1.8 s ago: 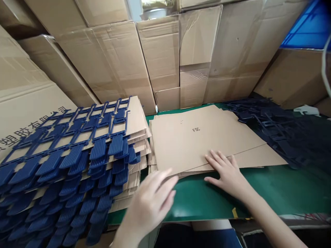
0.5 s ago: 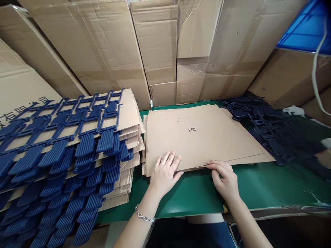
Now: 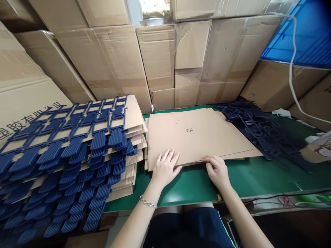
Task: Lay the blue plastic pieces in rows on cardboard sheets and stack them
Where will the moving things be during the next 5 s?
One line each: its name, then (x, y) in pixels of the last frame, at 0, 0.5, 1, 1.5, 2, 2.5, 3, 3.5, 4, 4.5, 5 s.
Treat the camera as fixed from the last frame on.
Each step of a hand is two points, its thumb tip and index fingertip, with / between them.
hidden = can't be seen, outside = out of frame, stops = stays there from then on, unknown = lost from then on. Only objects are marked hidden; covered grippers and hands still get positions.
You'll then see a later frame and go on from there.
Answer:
left hand: (180, 167)/(179, 155) (180, 167)/(179, 155) (178, 166)/(177, 155) (180, 166)/(178, 154) (179, 165)/(178, 153) (179, 165)/(179, 153) (192, 160)/(189, 156) (212, 166)/(207, 171) (214, 174)/(207, 178) (214, 177)/(208, 181) (217, 180)/(208, 183)
right hand: (208, 163)/(203, 164) (208, 164)/(202, 164) (208, 165)/(201, 164) (208, 168)/(202, 167) (208, 169)/(202, 166) (211, 169)/(200, 165) (217, 169)/(209, 167) (218, 166)/(212, 170) (213, 166)/(209, 171) (251, 129)/(252, 124) (253, 128)/(268, 122)

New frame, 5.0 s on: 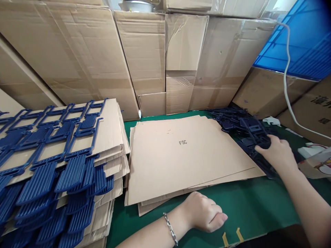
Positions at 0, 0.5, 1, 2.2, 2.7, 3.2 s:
blue plastic piece with ribbed paddle: (257, 135) (178, 151) (167, 150) (163, 150) stops
left hand: (223, 216)/(211, 218) (196, 177)/(198, 175) (178, 174)/(177, 162) (174, 173)/(173, 162) (174, 172)/(172, 157) (174, 173)/(173, 160)
right hand: (254, 142)/(269, 135) (184, 161)/(182, 149) (219, 119)/(222, 107) (216, 113)/(211, 115) (192, 167)/(180, 151) (234, 131)/(227, 120)

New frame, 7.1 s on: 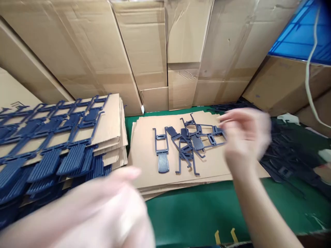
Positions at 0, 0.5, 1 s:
blue plastic piece with ribbed paddle: (161, 145) (155, 139) (145, 135)

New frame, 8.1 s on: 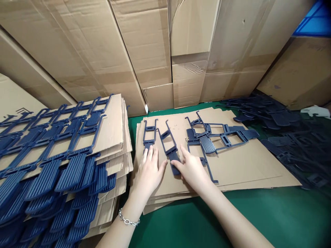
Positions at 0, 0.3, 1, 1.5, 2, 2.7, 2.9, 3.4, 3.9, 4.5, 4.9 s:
blue plastic piece with ribbed paddle: (169, 143) (170, 145) (165, 140) (162, 135) stops
blue plastic piece with ribbed paddle: (196, 152) (196, 152) (196, 152) (196, 152) (196, 152) (196, 152) (205, 149) (209, 147) (191, 169) (189, 176) (192, 178)
blue plastic piece with ribbed paddle: (219, 143) (219, 143) (219, 143) (219, 143) (219, 143) (221, 141) (230, 139) (237, 139) (241, 141) stops
blue plastic piece with ribbed paddle: (200, 129) (200, 129) (200, 129) (200, 129) (200, 129) (200, 127) (208, 124) (217, 123) stops
blue plastic piece with ribbed paddle: (233, 130) (233, 130) (233, 130) (233, 130) (233, 130) (233, 130) (243, 127) stops
left hand: (164, 160)/(157, 148) (164, 160)/(157, 148) (157, 159)/(157, 148) (157, 158)/(156, 149) (157, 158)/(156, 148) (170, 166)/(168, 150) (170, 165)/(167, 149) unknown
right hand: (174, 160)/(175, 151) (166, 174)/(167, 161) (171, 167)/(168, 165) (165, 164)/(162, 157) (170, 163)/(162, 152) (201, 147)/(199, 138) (208, 144)/(207, 136) (206, 144)/(206, 147) (191, 149)/(191, 156) (211, 158)/(193, 149) (207, 160)/(192, 157)

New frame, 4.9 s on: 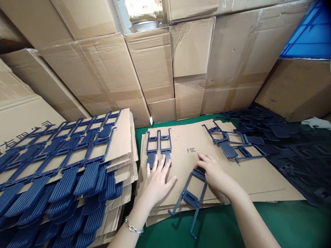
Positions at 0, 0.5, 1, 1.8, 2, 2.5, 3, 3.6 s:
blue plastic piece with ribbed paddle: (195, 189) (200, 169) (197, 165) (197, 145) (189, 143) (181, 140) stops
left hand: (175, 176)/(171, 160) (171, 173)/(171, 161) stops
right hand: (210, 171)/(196, 168) (222, 163)/(209, 154) (222, 165)/(211, 156) (198, 165)/(200, 157) (189, 165)/(192, 154) (185, 161)/(183, 150) (219, 147)/(217, 144) (225, 149)/(224, 142)

